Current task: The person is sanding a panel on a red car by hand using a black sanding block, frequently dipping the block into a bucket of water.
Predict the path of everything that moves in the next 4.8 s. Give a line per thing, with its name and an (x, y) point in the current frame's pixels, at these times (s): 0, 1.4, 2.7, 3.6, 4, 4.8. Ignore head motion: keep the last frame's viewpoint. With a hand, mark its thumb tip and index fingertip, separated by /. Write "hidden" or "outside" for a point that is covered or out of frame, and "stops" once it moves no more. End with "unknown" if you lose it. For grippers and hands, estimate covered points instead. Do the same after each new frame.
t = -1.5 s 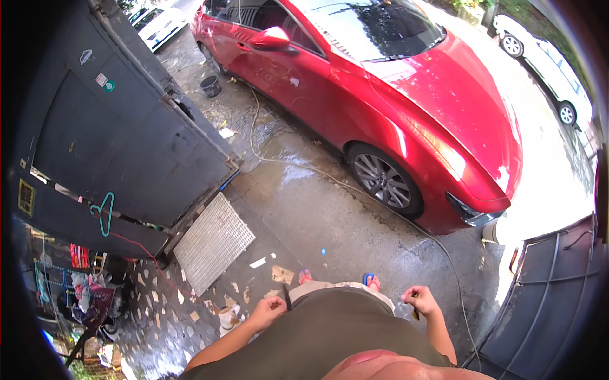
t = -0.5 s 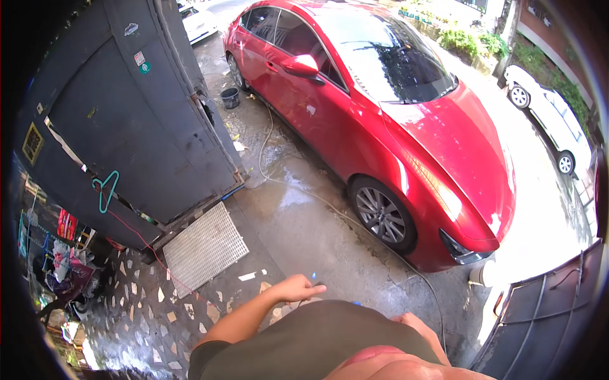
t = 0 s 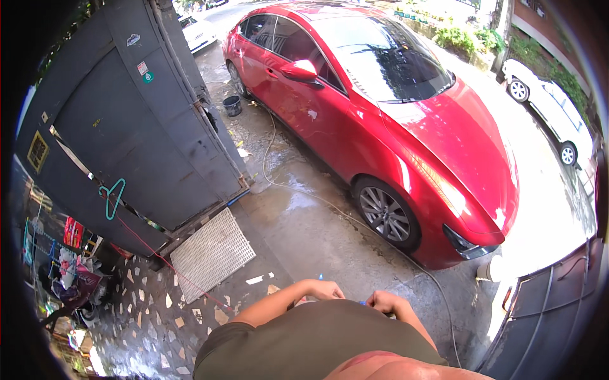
black sanding block with sandpaper: hidden hidden hidden (409, 338) (398, 350) (382, 272)
left hand: (344, 303)/(344, 304) (362, 309)/(357, 312) (332, 300)/(329, 303) (275, 303)/(267, 307) (307, 326)/(301, 325) (275, 285)/(274, 290)
right hand: (372, 314)/(371, 313) (362, 309)/(362, 306) (364, 310)/(363, 310) (409, 327)/(410, 329) (402, 344)/(400, 339) (401, 313)/(397, 312)

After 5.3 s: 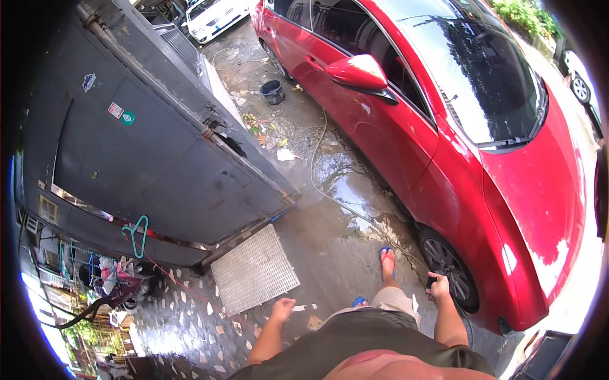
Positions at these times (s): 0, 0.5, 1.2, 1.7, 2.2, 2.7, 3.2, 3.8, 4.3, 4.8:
black sanding block with sandpaper: (431, 282) hidden hidden hidden hidden (309, 99) (273, 70) (236, 98) (230, 100) (234, 95)
left hand: (294, 302)/(293, 304) (319, 295)/(321, 300) (194, 148)/(185, 149) (218, 91)/(213, 87) (203, 29)/(192, 26) (211, 16)/(204, 11) unknown
right hand: (432, 288)/(427, 275) (381, 215)/(379, 214) (340, 171)/(346, 172) (321, 150)/(324, 152) (320, 116)/(323, 116) (306, 98)/(311, 98) (270, 71)/(274, 72) (243, 94)/(242, 99) (235, 97)/(234, 101) (235, 92)/(237, 97)

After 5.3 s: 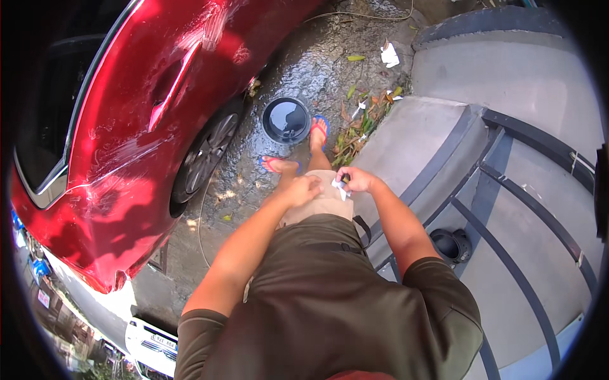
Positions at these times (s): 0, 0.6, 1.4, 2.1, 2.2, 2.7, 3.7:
black sanding block with sandpaper: (344, 179) (350, 171) (346, 163) hidden hidden hidden (295, 120)
left hand: (322, 191)/(319, 184) (333, 159)/(330, 157) (326, 156)/(323, 153) (279, 177)/(276, 175) (265, 187)/(263, 187) (289, 184)/(286, 183) (260, 173)/(252, 165)
right hand: (341, 192)/(337, 181) (347, 187)/(337, 171) (341, 170)/(344, 159) (345, 169)/(343, 161) (347, 165)/(346, 157) (350, 168)/(345, 161) (300, 128)/(294, 118)

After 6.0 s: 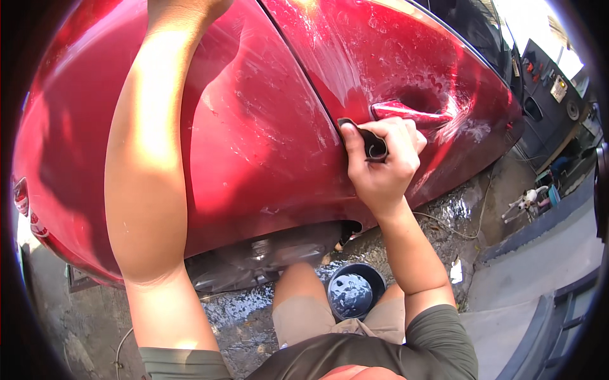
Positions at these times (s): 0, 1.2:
black sanding block with sandpaper: (369, 142) (360, 103)
right hand: (340, 122)/(357, 126) (328, 83)/(349, 86)

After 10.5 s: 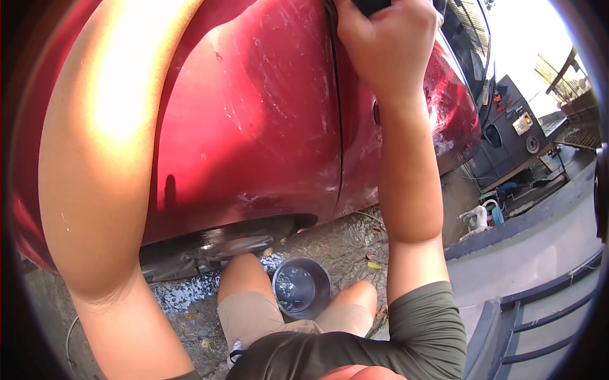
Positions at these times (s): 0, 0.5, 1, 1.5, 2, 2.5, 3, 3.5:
black sanding block with sandpaper: (369, 6) outside (393, 13) (301, 276) (287, 295) (278, 293) (268, 291) hidden
right hand: outside outside outside (305, 283)/(303, 271) (285, 295)/(284, 291) (278, 297)/(271, 283) (269, 297)/(262, 289) (271, 305)/(269, 293)

